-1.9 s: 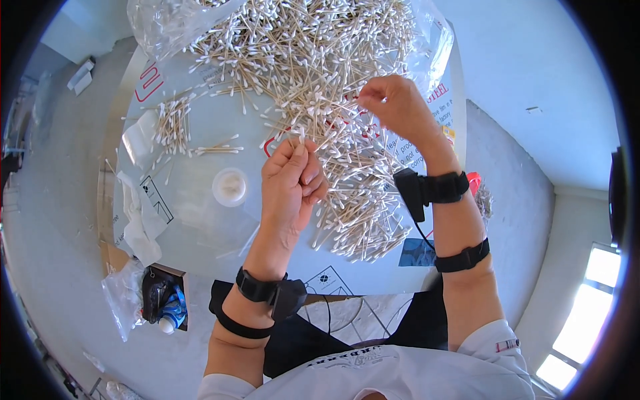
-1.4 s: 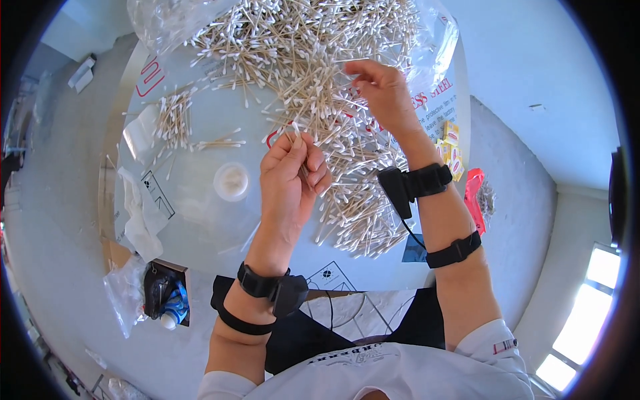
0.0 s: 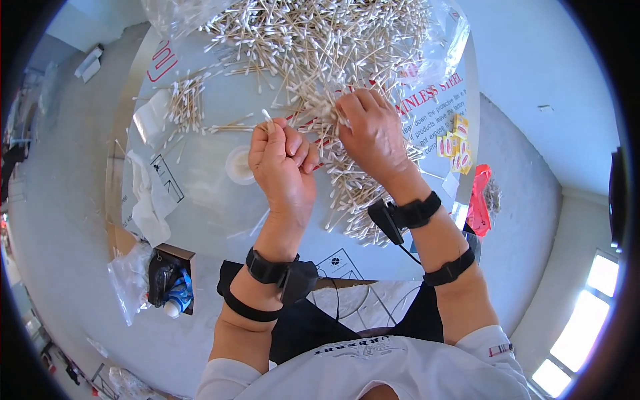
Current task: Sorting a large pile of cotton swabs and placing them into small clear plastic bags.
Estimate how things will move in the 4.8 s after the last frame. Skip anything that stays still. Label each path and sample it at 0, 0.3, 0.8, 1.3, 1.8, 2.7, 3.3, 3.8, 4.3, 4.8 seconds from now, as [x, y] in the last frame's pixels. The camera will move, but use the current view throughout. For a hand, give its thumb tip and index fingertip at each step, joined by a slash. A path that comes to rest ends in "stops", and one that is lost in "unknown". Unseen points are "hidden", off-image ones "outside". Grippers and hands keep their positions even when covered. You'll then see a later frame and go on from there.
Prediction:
small bundle of cotton swabs: [269, 121] [270, 121] [278, 118] [276, 118] [278, 117] [299, 120] [298, 120] [309, 119] [309, 137] [303, 121]
left hand: [272, 122]/[284, 125] [274, 122]/[285, 124] [278, 120]/[289, 123] [278, 120]/[290, 123] [280, 120]/[293, 122] [300, 122]/[311, 125] [300, 124]/[311, 127] [308, 122]/[318, 128] [306, 122]/[318, 127] [300, 120]/[311, 131]
right hand: [345, 126]/[345, 102] [351, 142]/[353, 120] [334, 106]/[337, 95] [343, 123]/[353, 104] [360, 121]/[369, 110] [370, 118]/[372, 111] [374, 105]/[382, 95] [346, 88]/[357, 89] [349, 140]/[352, 142] [345, 90]/[345, 90]

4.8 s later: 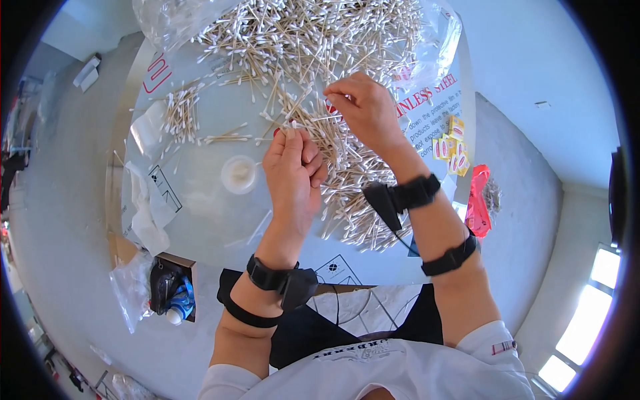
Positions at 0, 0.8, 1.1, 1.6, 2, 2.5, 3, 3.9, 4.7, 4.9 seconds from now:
small bundle of cotton swabs: [293, 130] [288, 132] [288, 133] [285, 135] [290, 133] [281, 134] [287, 133] hidden [290, 133] [286, 134]
right hand: [335, 96]/[334, 97] [332, 109]/[336, 109] [334, 120]/[341, 111] [324, 113]/[318, 94] [400, 68]/[394, 54] [373, 88]/[364, 67] [379, 70]/[377, 59] [392, 54]/[387, 42] [348, 57]/[352, 39] [346, 81]/[347, 72]

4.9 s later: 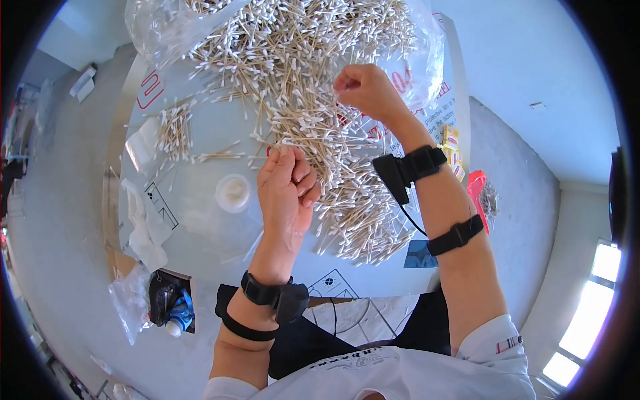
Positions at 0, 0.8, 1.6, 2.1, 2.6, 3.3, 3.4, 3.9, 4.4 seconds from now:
right hand: [343, 93]/[344, 84] [353, 59]/[345, 52] [335, 92]/[340, 82] [322, 123]/[326, 112] [315, 131]/[317, 110] [321, 119]/[326, 103] [307, 119]/[313, 102] [338, 82]/[338, 78] [343, 62]/[333, 57]

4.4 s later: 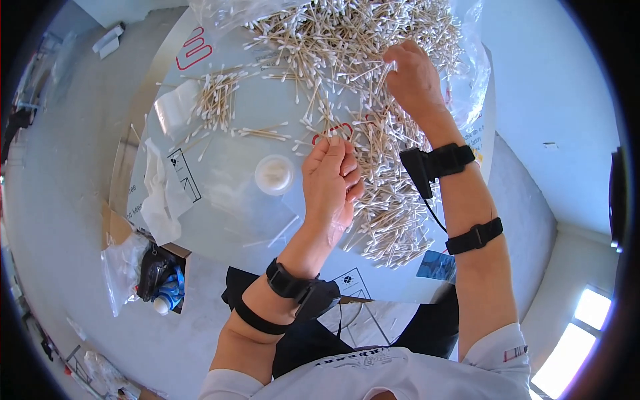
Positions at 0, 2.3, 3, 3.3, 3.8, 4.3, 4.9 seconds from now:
right hand: [395, 70]/[386, 63] [378, 91]/[375, 85] [366, 78]/[357, 70] [353, 88]/[349, 82] [364, 69]/[367, 76] [370, 100]/[368, 92] [401, 104]/[401, 96]

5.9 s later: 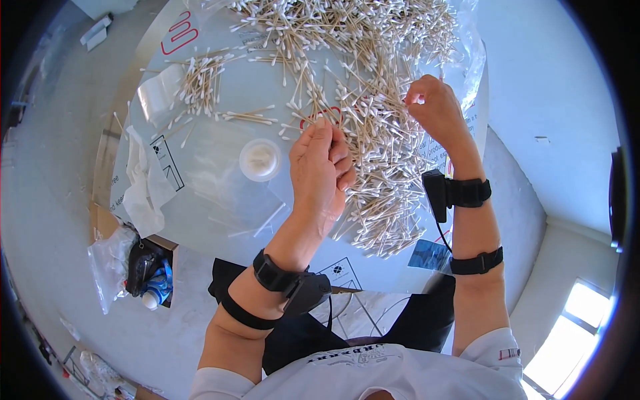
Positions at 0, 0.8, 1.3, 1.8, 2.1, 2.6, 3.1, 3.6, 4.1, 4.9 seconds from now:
small bundle of cotton swabs: [321, 122] [296, 123] [301, 128] [347, 146] [340, 136] [335, 132] [318, 139] [305, 132] [270, 124] [190, 136]
small heap of cotton swabs: [201, 83] [201, 83] [201, 83] [201, 83] [201, 83] [201, 83] [202, 87] [246, 74] hidden hidden
left hand: [323, 122]/[336, 139] [300, 122]/[318, 143] [300, 128]/[318, 153] [339, 148]/[351, 172] [336, 142]/[348, 169] [331, 140]/[344, 163] [312, 150]/[329, 166] [300, 143]/[319, 161] [266, 136]/[291, 148] [183, 147]/[216, 162]
right hand: [413, 101]/[410, 99] [376, 100]/[359, 101] [365, 106]/[351, 106] [309, 108]/[304, 94] [275, 116]/[276, 106] [328, 84]/[325, 67] [239, 66]/[196, 68] [262, 54]/[250, 53] [211, 109]/[212, 104] [144, 111]/[123, 119]

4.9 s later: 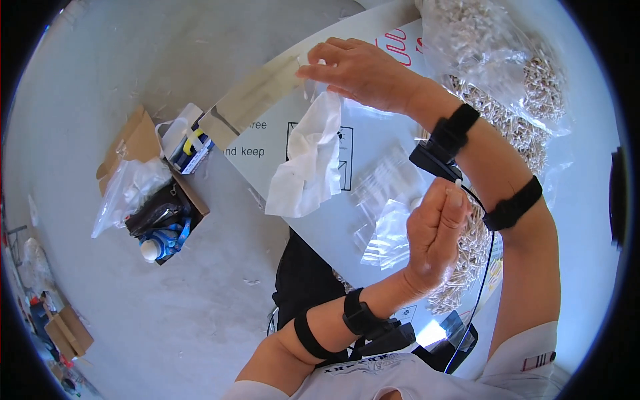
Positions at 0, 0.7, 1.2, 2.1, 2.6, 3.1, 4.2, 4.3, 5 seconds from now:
small bundle of cotton swabs: [458, 184] [451, 175] [460, 177] [456, 178] [476, 200] [489, 232] [452, 242] [449, 243] [454, 223]
left hand: [458, 191]/[462, 215] [454, 180]/[462, 201] [458, 181]/[466, 204] [456, 179]/[462, 206] [476, 203]/[475, 227] [489, 234]/[481, 253] [452, 215]/[458, 229] [451, 217]/[457, 228] [464, 222]/[466, 220]
right hand: [330, 84]/[307, 72] [328, 73]/[323, 69] [403, 72]/[388, 70] [432, 121]/[431, 116] [455, 170]/[450, 143] [494, 197]/[494, 184] [471, 222]/[467, 222] [476, 200]/[474, 200] [457, 160]/[461, 162]

